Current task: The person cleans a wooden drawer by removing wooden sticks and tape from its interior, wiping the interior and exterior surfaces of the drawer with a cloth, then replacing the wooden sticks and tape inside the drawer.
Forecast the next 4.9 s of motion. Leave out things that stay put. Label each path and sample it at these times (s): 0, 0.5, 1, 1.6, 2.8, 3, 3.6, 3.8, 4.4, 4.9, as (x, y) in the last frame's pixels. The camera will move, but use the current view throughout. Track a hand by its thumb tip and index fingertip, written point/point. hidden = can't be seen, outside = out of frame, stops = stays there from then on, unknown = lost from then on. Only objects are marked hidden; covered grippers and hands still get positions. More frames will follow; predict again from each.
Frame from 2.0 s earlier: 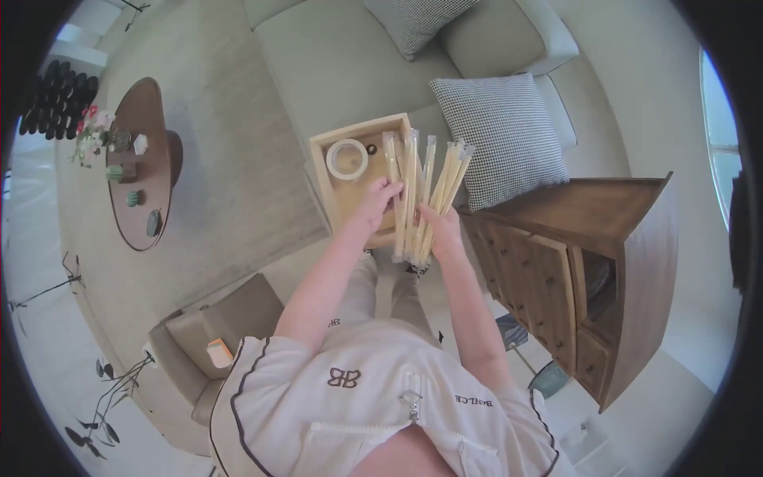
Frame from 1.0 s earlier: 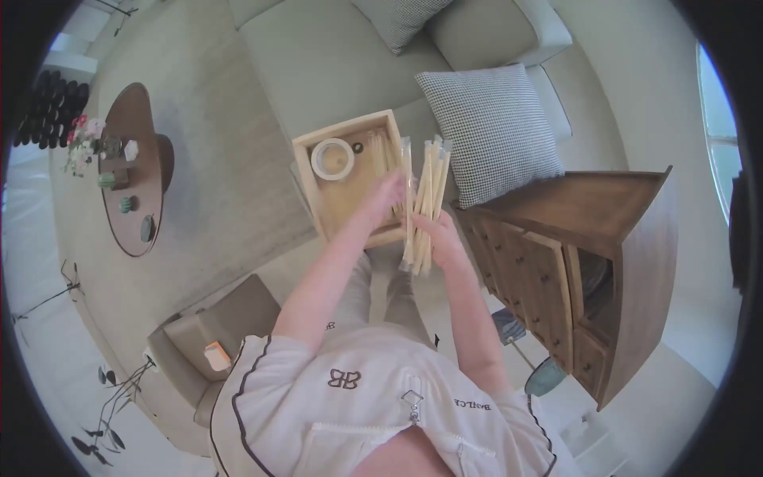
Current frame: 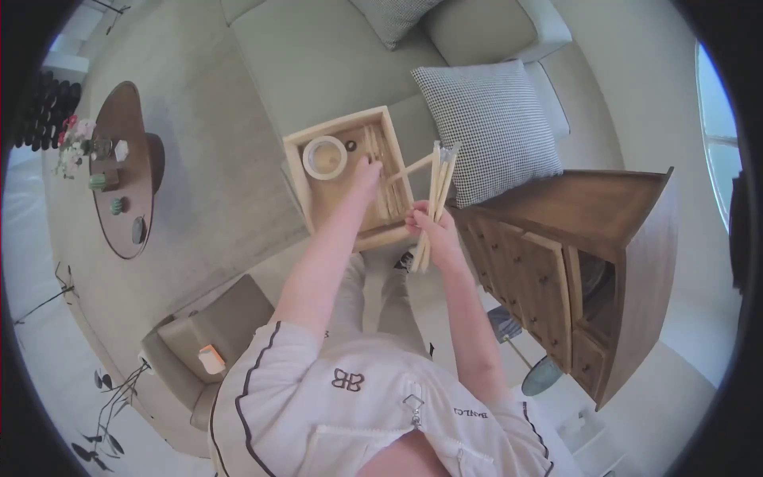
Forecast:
bundle of wrapped wooden sticks: (435, 205) (421, 190) (453, 208) (428, 215) (380, 177) (388, 177) (388, 177) (388, 177) (399, 180) (419, 211)
small wooden drawer: (349, 178) (349, 178) (349, 178) (349, 178) (349, 178) (349, 178) (349, 178) (349, 178) (369, 184) (383, 198)
left hand: (378, 166)/(379, 160) (393, 173)/(395, 178) (365, 179)/(360, 169) (376, 179)/(378, 173) (376, 169)/(366, 168) (369, 177)/(365, 169) (376, 198)/(368, 185) (337, 215)/(331, 201) (347, 222)/(337, 218) (341, 232)/(338, 229)
right hand: (417, 211)/(415, 207) (406, 206)/(403, 203) (426, 213)/(424, 210) (416, 216)/(407, 219) (411, 225)/(404, 228) (422, 220)/(416, 222) (447, 236)/(444, 232) (457, 241)/(453, 243) (391, 237)/(391, 238) (391, 293)/(390, 275)

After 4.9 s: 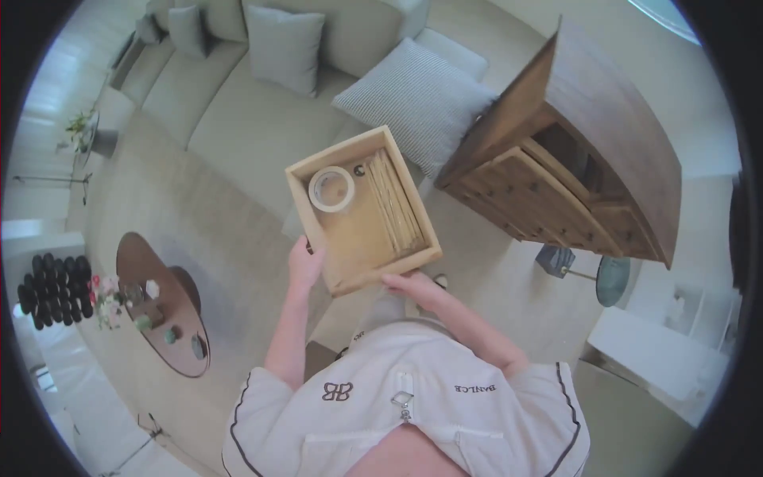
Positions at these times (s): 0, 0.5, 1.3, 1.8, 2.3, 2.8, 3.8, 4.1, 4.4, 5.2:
bundle of wrapped wooden sticks: (393, 202) (475, 227) (525, 215) (529, 216) (534, 214) (537, 212) (551, 166) (553, 159) (553, 156) hidden
small wooden drawer: (364, 210) (442, 221) (512, 199) (517, 204) (522, 207) (525, 210) (539, 178) (539, 172) (541, 168) (550, 159)
left hand: (321, 247)/(319, 246) (406, 260)/(402, 252) (485, 213)/(476, 207) (480, 201)/(472, 196) (488, 209)/(481, 203) (488, 205)/(482, 200) (496, 134)/(494, 135) (467, 158)/(463, 154) (481, 159)/(480, 154) (437, 207)/(431, 202)
right hand: (384, 274)/(385, 263) (471, 315)/(457, 299) (520, 294)/(493, 288) (523, 294)/(493, 285) (521, 293)/(498, 285) (523, 291)/(498, 280) (545, 226)/(523, 216) (524, 209)/(521, 206) (527, 195)/(525, 197) (548, 160)/(544, 162)

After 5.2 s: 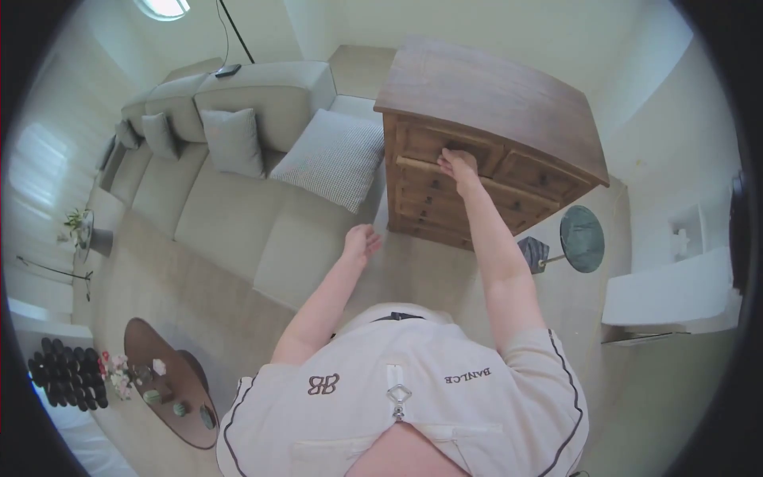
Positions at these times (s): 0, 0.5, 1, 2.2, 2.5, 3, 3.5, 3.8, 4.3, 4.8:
wide wooden drawer: (476, 194) (476, 194) (480, 183) (502, 186) (504, 188) (498, 198) (495, 207) (482, 230) (379, 290) (281, 307)
folded white cloth: hidden hidden hidden (499, 195) (499, 195) (499, 195) (504, 206) (499, 232) (438, 269) (335, 259)
folded brown striped cloth: hidden hidden hidden hidden hidden hidden (430, 169) (421, 194) (333, 259) (256, 305)
folded purple patterned cloth: hidden hidden hidden (410, 176) (410, 176) (410, 176) (412, 199) (403, 231) (335, 296) (279, 331)
left hand: (369, 226)/(367, 226) (382, 235)/(383, 236) (423, 184)/(426, 189) (423, 207)/(418, 210) (402, 186)/(388, 200) (397, 179)/(387, 179) (382, 206)/(382, 206) (372, 241)/(374, 239) (311, 310)/(312, 313) (271, 349)/(274, 347)
right hand: (443, 149)/(446, 154) (505, 204)/(508, 209) (506, 206)/(506, 217) (517, 224)/(509, 233) (531, 211)/(521, 231) (554, 227)/(553, 240) (543, 250)/(541, 248) (536, 288)/(532, 288) (497, 317)/(494, 318) (406, 254)/(407, 253)

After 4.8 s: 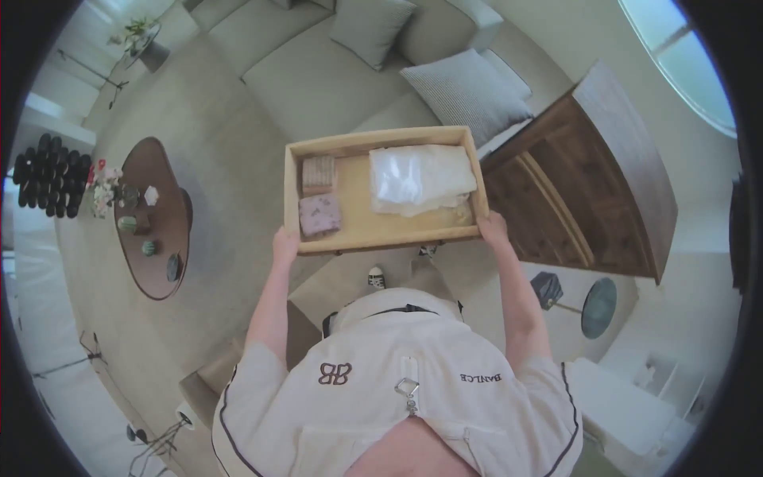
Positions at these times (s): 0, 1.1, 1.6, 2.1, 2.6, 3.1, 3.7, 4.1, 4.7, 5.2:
wide wooden drawer: (384, 191) (372, 168) (362, 167) (366, 171) (370, 173) (364, 176) (360, 159) (360, 157) (372, 165) (369, 165)
folded white cloth: (420, 179) (404, 148) (385, 127) (519, 50) (670, 93) (636, 112) stops
folded brown striped cloth: (318, 174) (301, 164) (301, 164) (301, 164) (301, 164) (301, 164) (299, 155) (302, 156) (389, 94) (632, 85)
folded purple patterned cloth: (320, 215) (313, 198) stops
left hand: (293, 229)/(294, 228) (312, 235)/(310, 242) (302, 230)/(300, 237) (293, 230)/(290, 234) (294, 229)/(291, 232) (293, 233)/(284, 238) (299, 224)/(292, 225) (302, 220)/(295, 219) (300, 218)/(296, 225) (293, 217)/(286, 225)
right hand: (484, 218)/(480, 216) (386, 190)/(379, 158) (403, 130)/(396, 123) (559, 55)/(560, 49) (665, 104)/(674, 93) (534, 76)/(529, 65) (306, 159)/(320, 164) (309, 161)/(321, 164) (403, 101)/(415, 102) (644, 99)/(644, 104)

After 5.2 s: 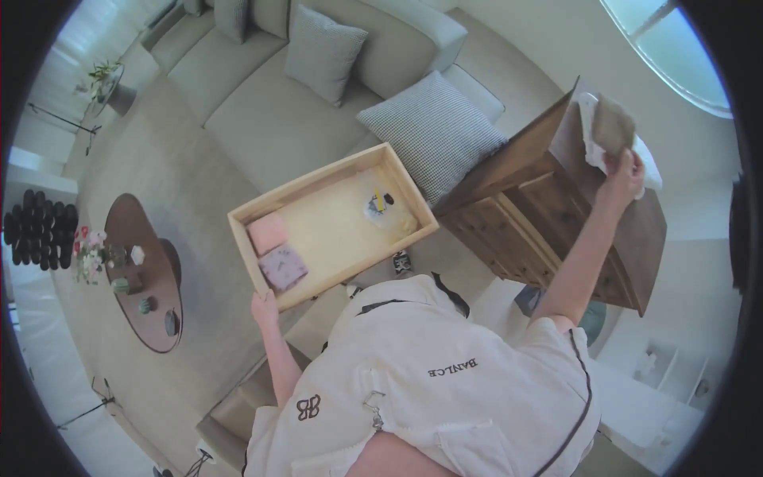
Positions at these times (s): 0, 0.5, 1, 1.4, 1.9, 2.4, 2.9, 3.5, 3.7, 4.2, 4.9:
wide wooden drawer: (333, 227) (334, 231) (323, 234) (319, 231) (330, 233) (333, 227) (327, 234) (326, 241) (321, 244) (329, 240) (326, 229)
folded brown striped cloth: (613, 125) (632, 141) stops
folded pink cloth: (267, 233) (267, 233) (267, 233) (267, 234) (319, 200) (652, 149) (643, 160) (656, 162) stops
folded purple patterned cloth: (283, 268) (283, 268) (283, 268) (283, 268) (283, 268) (283, 268) (283, 268) (283, 268) (282, 275) (322, 229) (627, 223)
right hand: (625, 145)/(625, 147) (631, 171)/(634, 179) (305, 246)/(309, 246) (273, 237)/(282, 238) (331, 204)/(330, 203) (654, 173)/(655, 176) (653, 194)/(648, 198) (300, 270)/(310, 263) (286, 274)/(303, 268) (333, 228)/(332, 222) (632, 230)/(645, 245)

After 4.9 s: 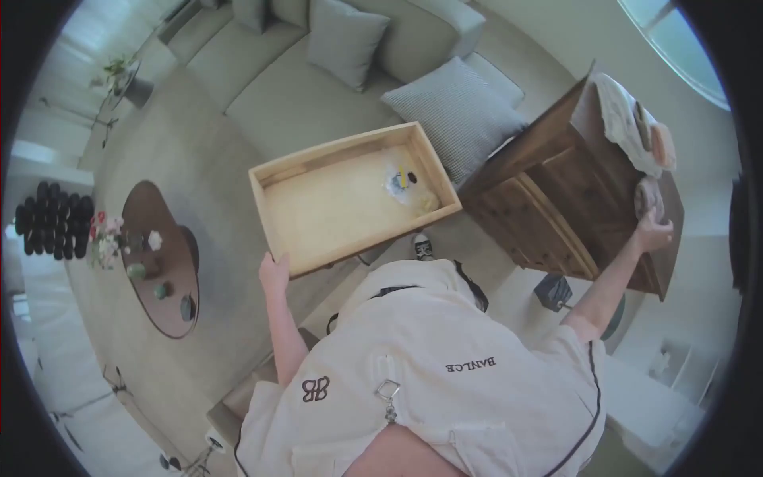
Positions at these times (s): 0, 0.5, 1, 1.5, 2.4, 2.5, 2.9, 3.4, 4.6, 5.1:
bunch of small plastic packets: (403, 182) (403, 182) (396, 172) (396, 157) (392, 157) (386, 156) (390, 157) (394, 161) (678, 210) (670, 227)
left hand: (284, 253)/(278, 253) (286, 252)/(283, 254) (287, 252)/(286, 255) (287, 251)/(285, 252) (293, 250)/(295, 253) (289, 249)/(290, 252) (293, 250)/(293, 253) (292, 252)/(292, 254) (296, 262)/(293, 265) (300, 262)/(297, 262)
right hand: (655, 203)/(667, 220) (425, 190)/(426, 179) (415, 173)/(418, 169) (399, 161)/(402, 150) (383, 162)/(399, 151) (379, 161)/(396, 154) (382, 158)/(405, 144) (385, 166)/(395, 165) (688, 220)/(683, 221) (674, 215)/(674, 246)

